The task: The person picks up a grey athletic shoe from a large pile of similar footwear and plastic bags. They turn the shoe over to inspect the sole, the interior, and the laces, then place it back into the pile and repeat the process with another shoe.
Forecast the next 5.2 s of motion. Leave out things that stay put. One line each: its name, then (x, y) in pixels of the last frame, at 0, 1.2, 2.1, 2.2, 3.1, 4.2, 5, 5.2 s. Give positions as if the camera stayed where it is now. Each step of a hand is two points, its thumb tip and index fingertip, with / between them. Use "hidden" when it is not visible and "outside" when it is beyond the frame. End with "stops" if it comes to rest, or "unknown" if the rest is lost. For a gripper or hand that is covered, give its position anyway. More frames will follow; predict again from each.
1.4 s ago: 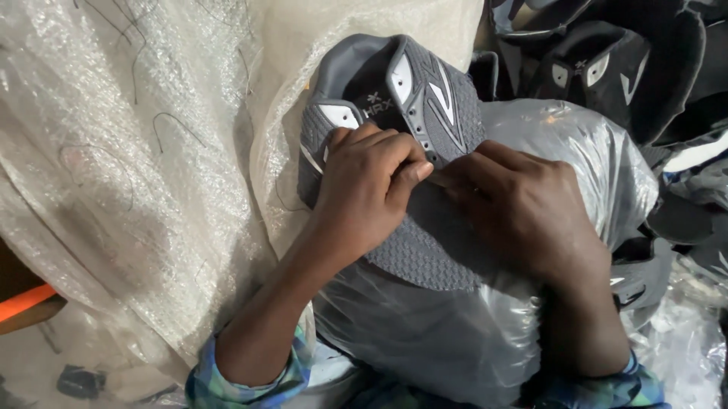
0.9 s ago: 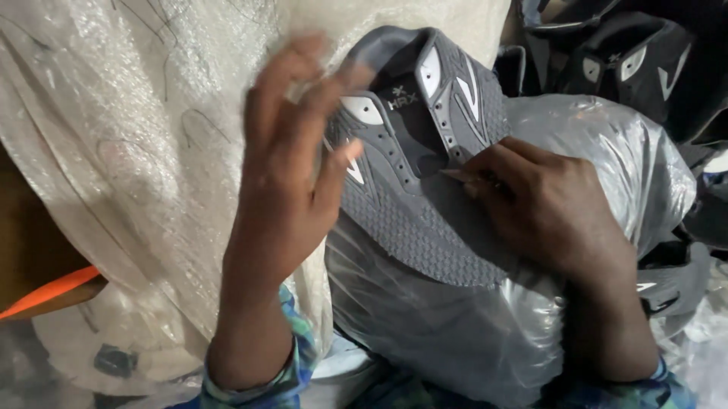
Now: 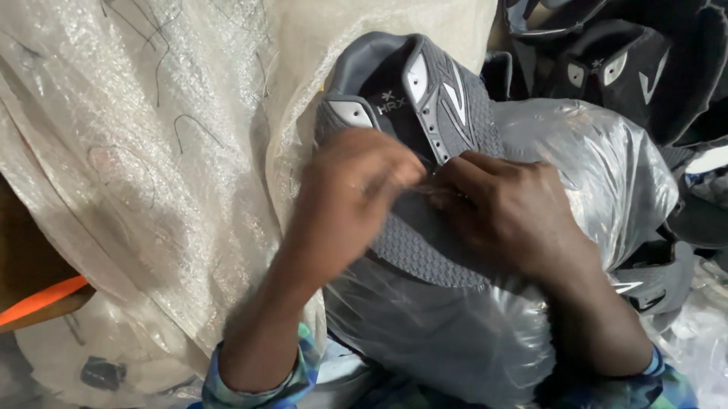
grey athletic shoe upper: (415, 161) (464, 184) (426, 217) (428, 215) (419, 211) (421, 174) (422, 179) (419, 179)
small metal thread snips: (444, 193) (565, 107) (562, 133) (625, 106) (507, 152) hidden (479, 192) (473, 197)
left hand: (393, 171)/(388, 163) (422, 184)/(403, 146) (440, 163)/(420, 115) (437, 160)/(418, 113) (428, 161)/(408, 117) (259, 123)/(245, 86) (425, 181)/(421, 176) (429, 178)/(425, 175)
right hand: (442, 203)/(458, 187) (524, 127)/(523, 92) (523, 147)/(527, 132) (564, 117)/(561, 110) (482, 159)/(492, 141) (527, 118)/(520, 92) (466, 207)/(468, 174) (459, 209)/(468, 183)

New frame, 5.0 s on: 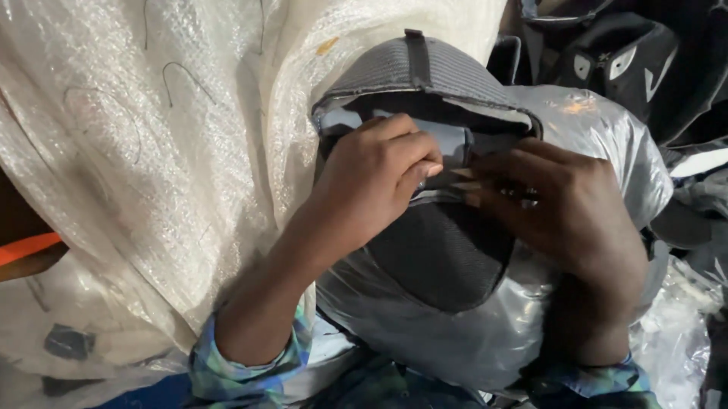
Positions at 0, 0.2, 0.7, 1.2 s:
small metal thread snips: (491, 185) (483, 190) (482, 168) (476, 173)
left hand: (436, 167)/(432, 162) (440, 164)/(436, 160) (409, 168)/(423, 145) (433, 165)/(412, 165)
right hand: (475, 201)/(482, 165) (466, 201)/(479, 175) (458, 183)/(474, 159) (458, 188)/(470, 166)

